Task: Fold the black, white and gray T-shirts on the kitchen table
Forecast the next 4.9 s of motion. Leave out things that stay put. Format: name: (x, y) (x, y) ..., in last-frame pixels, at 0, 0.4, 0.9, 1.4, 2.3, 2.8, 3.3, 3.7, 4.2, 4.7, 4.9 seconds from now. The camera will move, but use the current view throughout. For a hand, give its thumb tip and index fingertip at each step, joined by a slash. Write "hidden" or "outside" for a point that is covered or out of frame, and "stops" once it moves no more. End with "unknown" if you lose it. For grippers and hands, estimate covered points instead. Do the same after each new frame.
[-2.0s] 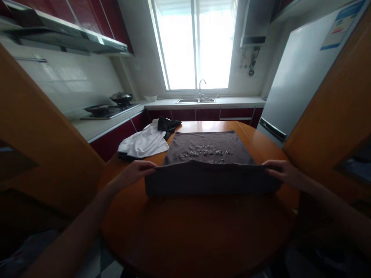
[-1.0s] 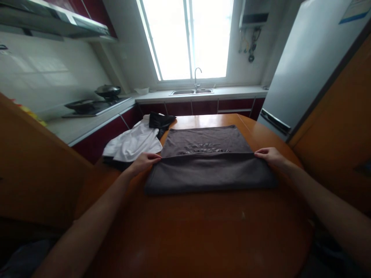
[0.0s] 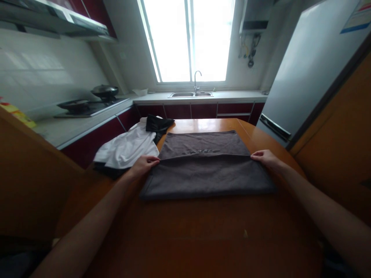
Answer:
left hand: (162, 161)/(161, 161) (148, 178)/(144, 183) (144, 198)/(144, 196) (172, 168)/(172, 164) (204, 169)/(201, 159) (194, 163)/(189, 155) (193, 164)/(187, 155) (194, 165)/(189, 156) (194, 164)/(189, 155) (207, 176)/(206, 165) (206, 176)/(206, 165)
right hand: (248, 157)/(250, 158) (265, 163)/(266, 167) (272, 182)/(273, 185) (242, 162)/(241, 157) (228, 157)/(235, 150) (232, 158)/(239, 152) (233, 156)/(239, 150) (222, 164)/(227, 155) (223, 162)/(227, 153) (213, 172)/(213, 161) (210, 174)/(210, 163)

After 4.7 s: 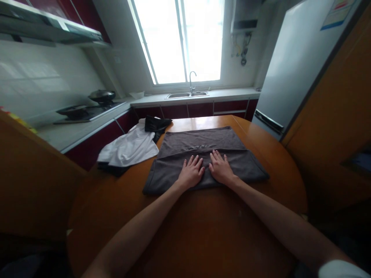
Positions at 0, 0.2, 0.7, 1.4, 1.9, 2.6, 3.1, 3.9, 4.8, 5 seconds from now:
gray T-shirt: (203, 158) (203, 158) (203, 158) (203, 158) (203, 158) (203, 159) (200, 190) (197, 174) stops
left hand: (204, 168)/(204, 159) (204, 168)/(204, 159) (204, 168)/(203, 159) (170, 165)/(170, 158) (149, 191)/(154, 181) (142, 195)/(149, 192) unknown
right hand: (209, 164)/(209, 154) (207, 166)/(207, 157) (233, 157)/(236, 149) (233, 157)/(231, 151) (250, 164)/(246, 162) (266, 178)/(260, 177) (300, 199)/(295, 202) (238, 147)/(238, 149) (234, 145)/(237, 145) (231, 143)/(231, 139)

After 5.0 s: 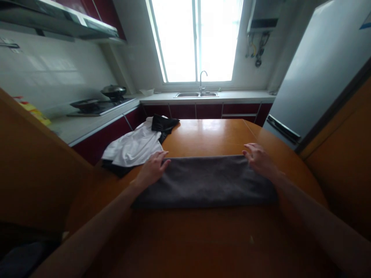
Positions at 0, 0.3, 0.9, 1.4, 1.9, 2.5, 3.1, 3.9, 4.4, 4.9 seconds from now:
left hand: (169, 161)/(169, 153) (178, 176)/(178, 164) (208, 172)/(206, 160) (209, 173)/(207, 161) unknown
right hand: (243, 152)/(243, 147) (237, 169)/(239, 159) (213, 166)/(214, 156) (216, 165)/(218, 155) (235, 155)/(241, 148) (218, 167)/(221, 157) stops

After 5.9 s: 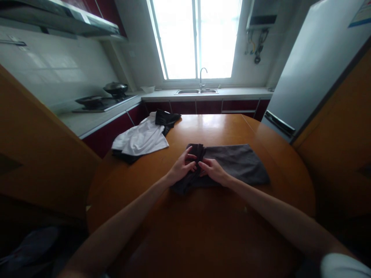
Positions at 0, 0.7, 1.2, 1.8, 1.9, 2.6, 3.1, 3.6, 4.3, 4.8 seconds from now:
gray T-shirt: (217, 166) (222, 164) (230, 159) (236, 161) (237, 162) (236, 162) stops
left hand: (197, 164)/(193, 145) (198, 166)/(199, 151) (206, 173)/(210, 167) (212, 183)/(222, 175) (212, 184)/(222, 175) (212, 183)/(223, 176) (208, 174)/(214, 168) (208, 181)/(216, 176) (221, 149)/(220, 142) (228, 167)/(232, 155)
right hand: (197, 163)/(194, 165) (205, 155)/(205, 157) (232, 141)/(231, 143) (246, 147)/(249, 149) (245, 148)/(249, 150) (246, 146)/(251, 149) (237, 142)/(241, 136) (236, 146)/(241, 140) (238, 145)/(241, 140) (256, 145)/(258, 150)

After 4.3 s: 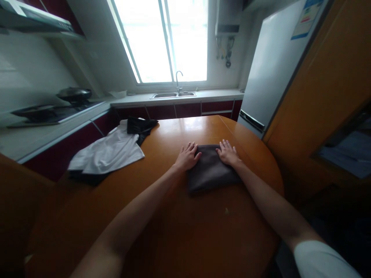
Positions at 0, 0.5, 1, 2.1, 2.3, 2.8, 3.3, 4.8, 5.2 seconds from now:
gray T-shirt: (212, 168) (212, 168) (213, 165) (245, 139) (245, 140) (244, 140) (244, 140) (249, 138) (245, 141)
left hand: (201, 153)/(199, 146) (208, 171)/(211, 159) (207, 172)/(210, 164) (193, 158)/(194, 154) (193, 159)/(194, 154) (193, 161)/(195, 155) (195, 162)/(197, 157) stops
right hand: (217, 147)/(220, 141) (233, 145)/(235, 149) (227, 154)/(231, 154) (255, 131)/(256, 133) (255, 132)/(258, 132) (248, 129)/(253, 126) (226, 129)/(229, 124) (228, 140)/(232, 134) (208, 143)/(212, 137)

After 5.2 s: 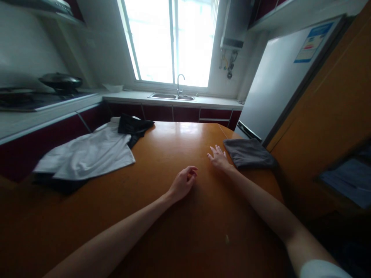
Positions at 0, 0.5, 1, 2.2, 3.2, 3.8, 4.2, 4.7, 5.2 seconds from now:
white T-shirt: (92, 152) (92, 152) (92, 152) (95, 152) (123, 180) (120, 182) (122, 184) (152, 182) (170, 203)
left hand: (194, 176)/(197, 171) (176, 166)/(178, 159) (176, 169)/(176, 164) (71, 137)/(76, 137) (114, 160)/(109, 151) (108, 133)/(116, 136) (153, 142)/(155, 148) (168, 159)/(173, 158) unknown
right hand: (208, 154)/(212, 147) (201, 159)/(203, 154) (201, 160)/(204, 154) (201, 159)/(204, 154) (201, 159)/(204, 155) (201, 159)/(204, 155) (189, 158)/(184, 163) (190, 168)/(186, 166) (219, 199)/(209, 200)

